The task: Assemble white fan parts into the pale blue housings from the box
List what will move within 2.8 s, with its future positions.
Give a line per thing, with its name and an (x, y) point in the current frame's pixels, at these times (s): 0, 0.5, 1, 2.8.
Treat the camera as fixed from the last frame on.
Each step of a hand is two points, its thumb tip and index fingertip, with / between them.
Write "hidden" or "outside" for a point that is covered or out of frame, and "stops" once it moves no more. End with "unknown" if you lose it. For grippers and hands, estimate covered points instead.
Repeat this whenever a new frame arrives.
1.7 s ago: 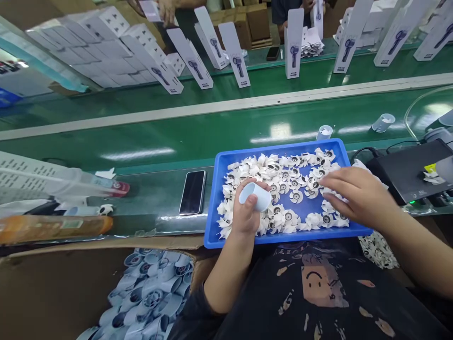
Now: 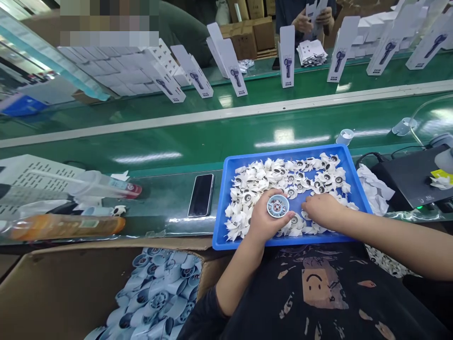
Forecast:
pale blue fan housing: (277, 206) (272, 198) (306, 215) (316, 139)
left hand: (295, 214)/(282, 194) (282, 207)/(269, 186) (315, 226)/(311, 197) (173, 227)/(161, 257)
right hand: (308, 214)/(308, 210) (303, 211)/(303, 210) (321, 211)/(314, 206) (388, 233)/(380, 233)

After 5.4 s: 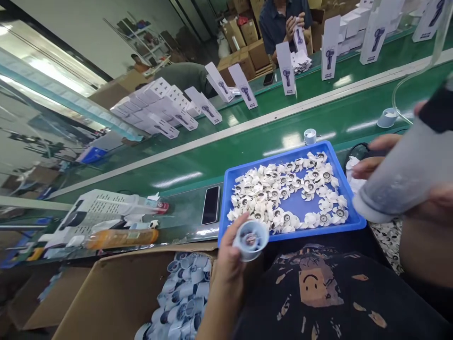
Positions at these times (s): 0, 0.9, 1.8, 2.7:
translucent dispenser bottle with green lid: (411, 165) (400, 137) (412, 141) (412, 141)
pale blue fan housing: (251, 239) (334, 234) (262, 209) (274, 216)
left hand: (236, 249)/(245, 220) (359, 245)/(343, 225) (283, 211)/(272, 197) (298, 227)/(291, 202)
right hand: (423, 183)/(376, 148) (383, 200)/(348, 153) unknown

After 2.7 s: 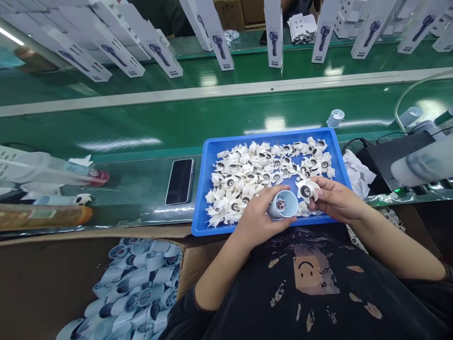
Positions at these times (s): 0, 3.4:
translucent dispenser bottle with green lid: (426, 162) (435, 137)
pale blue fan housing: (283, 205) (327, 119)
left hand: (293, 216)/(289, 190) (217, 287)/(201, 229)
right hand: (312, 188)/(301, 188) (447, 167)/(416, 123)

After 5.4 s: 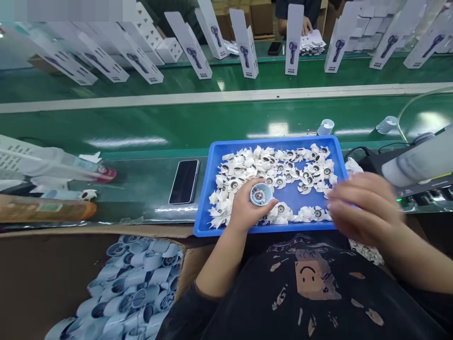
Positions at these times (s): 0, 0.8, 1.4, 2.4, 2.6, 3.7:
pale blue fan housing: (261, 195) (261, 203) (293, 210) (344, 205) (332, 207) (326, 216)
white fan blade rotor: hidden (304, 194) hidden (318, 203) (310, 206) (305, 210)
left hand: (276, 199)/(264, 184) (281, 208)/(267, 185) (293, 208)/(297, 192) (323, 215)/(331, 191) (315, 211)/(318, 191) (311, 219)/(310, 196)
right hand: (323, 195)/(321, 183) (305, 193)/(298, 189) (286, 208)/(285, 204) (318, 212)/(311, 196) (318, 218)/(316, 210) (309, 238)/(304, 213)

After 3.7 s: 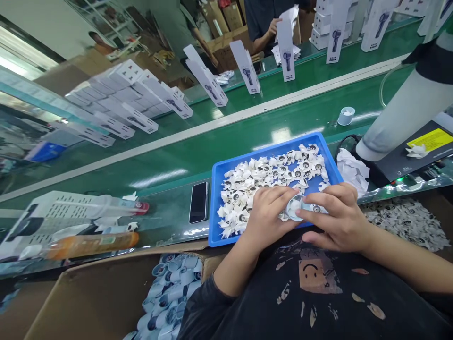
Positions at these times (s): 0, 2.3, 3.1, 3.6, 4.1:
translucent dispenser bottle with green lid: (411, 104) (413, 134) (395, 140) (394, 121) (389, 137)
pale blue fan housing: (296, 208) (255, 144) stops
pale blue fan housing: hidden hidden hidden (317, 217) (325, 224)
right hand: (300, 232)/(296, 210) (381, 155)/(451, 117) (391, 160)/(388, 126) unknown

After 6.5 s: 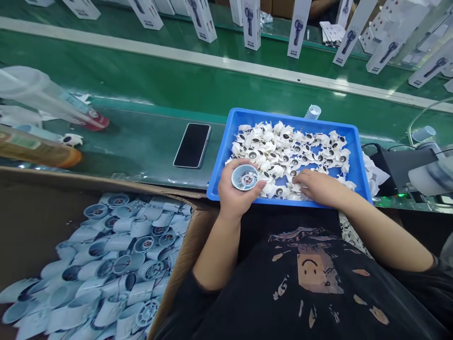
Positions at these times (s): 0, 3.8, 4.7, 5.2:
translucent dispenser bottle with green lid: (433, 177) (422, 159) outside outside
pale blue fan housing: (246, 178) (321, 114) stops
pale blue fan housing: hidden hidden (356, 216) (314, 192)
right hand: (301, 189)/(293, 187) (417, 170)/(427, 152) unknown

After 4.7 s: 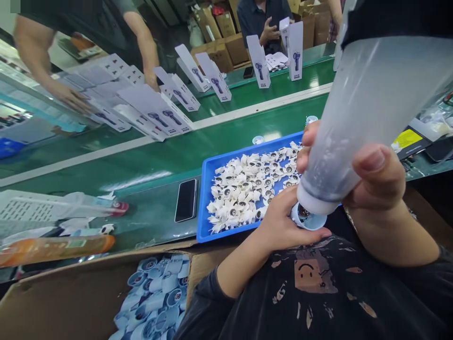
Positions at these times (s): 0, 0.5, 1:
translucent dispenser bottle with green lid: (372, 109) (377, 117) (368, 133)
pale blue fan housing: (309, 216) (282, 202) (230, 198)
left hand: (336, 233)/(319, 204) (296, 215)/(286, 186) (242, 199)/(230, 186)

